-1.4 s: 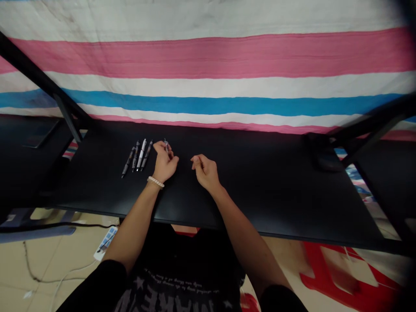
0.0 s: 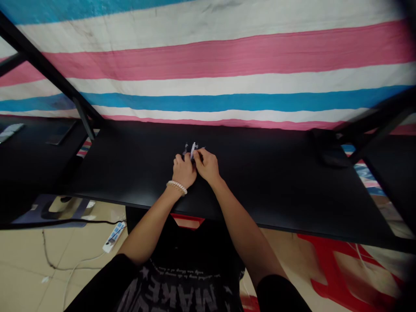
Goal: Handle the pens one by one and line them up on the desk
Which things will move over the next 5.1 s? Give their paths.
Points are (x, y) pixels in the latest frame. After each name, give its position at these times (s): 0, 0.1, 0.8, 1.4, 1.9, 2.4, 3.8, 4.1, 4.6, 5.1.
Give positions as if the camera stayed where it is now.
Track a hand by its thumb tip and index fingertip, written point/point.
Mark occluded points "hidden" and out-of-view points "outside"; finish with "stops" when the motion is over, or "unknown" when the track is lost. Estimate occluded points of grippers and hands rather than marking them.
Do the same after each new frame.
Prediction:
white pen: (193, 151) (195, 151) (187, 157) (189, 156) (190, 153) stops
dark gray pen: (200, 146) (202, 146) (199, 149) (196, 152) (197, 150) (196, 149) (181, 144) (183, 144) (185, 146) (186, 147)
left hand: (193, 164)/(189, 154) (197, 167)/(192, 154) (194, 183)/(187, 159) (195, 177)/(193, 154) (195, 171)/(196, 150) (195, 171)/(197, 152) (182, 140)/(180, 142) stops
right hand: (194, 151)/(193, 156) (196, 152)/(195, 155) (195, 159)/(191, 155) (194, 160)/(191, 156) (196, 159)/(193, 156) (195, 159)/(193, 156) (195, 150)/(191, 155) (194, 151)/(194, 148) (193, 151)/(194, 147) (194, 153)/(195, 151)

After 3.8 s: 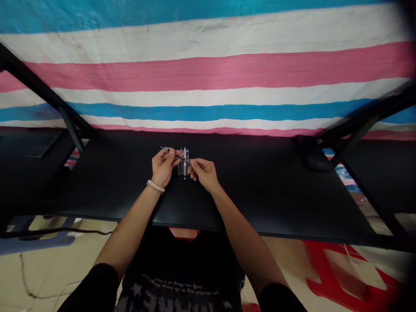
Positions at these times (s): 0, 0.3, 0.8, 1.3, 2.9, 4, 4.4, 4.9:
dark gray pen: (176, 155) (180, 154) (180, 157) (179, 158) (175, 158) (147, 152) (151, 150) (150, 155)
dark gray pen: (188, 163) (188, 163) (188, 163) (188, 163) (188, 163) (188, 163) (192, 160) (202, 156)
left hand: (176, 151)/(175, 152) (176, 150)/(175, 152) (177, 150)/(176, 153) (177, 150)/(176, 153) (173, 148)/(174, 151) (152, 156)/(146, 151) (153, 156)/(153, 152) (172, 156)/(171, 153)
right hand: (190, 160)/(186, 165) (189, 161)/(189, 158) (188, 162)/(188, 157) (189, 163)/(190, 161) (189, 162)/(189, 173) (187, 174)/(184, 169) (188, 172)/(186, 169) (193, 169)/(193, 168)

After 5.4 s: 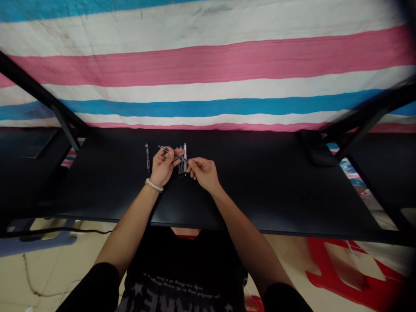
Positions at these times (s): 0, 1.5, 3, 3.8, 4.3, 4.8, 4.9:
white pen: (185, 158) (185, 158) (185, 158) (189, 155) (191, 152) (176, 153) (175, 155)
dark gray pen: (173, 154) (178, 154) (147, 160) (143, 157) stops
left hand: (174, 151)/(172, 153) (174, 150)/(173, 152) (127, 142)/(135, 156) (130, 141)/(131, 143) (172, 149)/(167, 145) (175, 149)/(173, 150) (175, 148)/(173, 151)
right hand: (188, 160)/(186, 164) (189, 160)/(188, 156) (189, 160)/(188, 165) (185, 168)/(187, 170) (190, 161)/(193, 162) (186, 161)/(183, 168) (187, 161)/(183, 164)

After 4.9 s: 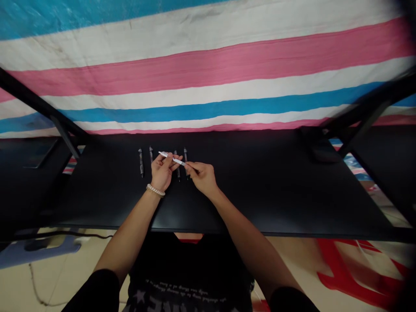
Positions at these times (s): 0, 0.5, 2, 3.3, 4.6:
white pen: (173, 159) (173, 160) (174, 160) (174, 160) (138, 162)
left hand: (173, 153)/(171, 155) (173, 153)/(171, 157) (174, 153)/(171, 156) (171, 151)/(169, 154) (135, 148)/(132, 148)
right hand: (185, 164)/(182, 168) (188, 166)/(182, 164) (189, 162)/(187, 162) (188, 163)/(189, 161) (188, 173)/(185, 171)

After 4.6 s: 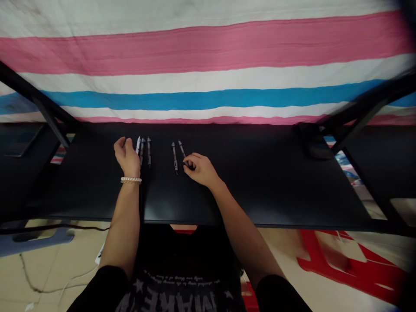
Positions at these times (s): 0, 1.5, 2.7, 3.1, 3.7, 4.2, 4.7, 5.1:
dark gray pen: (183, 153) (174, 149) (173, 150) (171, 152) (115, 153) (136, 152) stops
dark gray pen: (175, 158) (175, 158) (175, 158) (175, 158) (175, 158) (178, 155) (177, 147) (181, 149)
left hand: (130, 138)/(128, 138) (167, 142)/(165, 145) (167, 142)/(166, 145) (159, 137)/(162, 144) (94, 127)/(105, 138) (133, 140)/(127, 138) (174, 139)/(173, 140) (173, 141)/(172, 145)
right hand: (186, 165)/(183, 164) (188, 153)/(187, 150) (187, 153)/(187, 157) (187, 152)/(185, 164) (177, 164)/(177, 156) (180, 166)/(179, 166) (190, 149)/(187, 155) (187, 154)/(189, 147)

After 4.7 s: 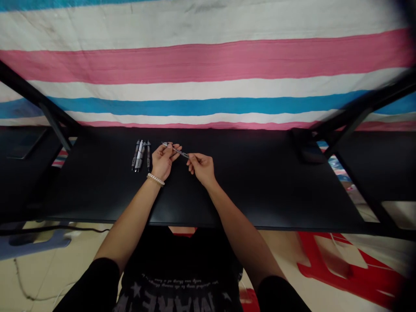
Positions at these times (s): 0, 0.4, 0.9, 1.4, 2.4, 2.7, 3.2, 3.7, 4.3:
white pen: (139, 155) (139, 155) (139, 155) (139, 155) (139, 155) (139, 155) (139, 155) (156, 148) (175, 141)
dark gray pen: (176, 151) (180, 152) (178, 152) (178, 152) (175, 152) (165, 162) (122, 154) hidden hidden
left hand: (174, 143)/(172, 144) (173, 145)/(172, 149) (173, 145)/(171, 147) (170, 143)/(169, 147) (171, 143)/(170, 145) (149, 138)/(161, 149) (105, 131)/(115, 140) unknown
right hand: (189, 153)/(186, 158) (186, 157)/(188, 151) (185, 157)/(186, 154) (189, 156)/(187, 155) (190, 153)/(189, 166) (192, 151)/(187, 162) (193, 150)/(187, 161) (188, 153)/(187, 163) (182, 169)/(185, 149)

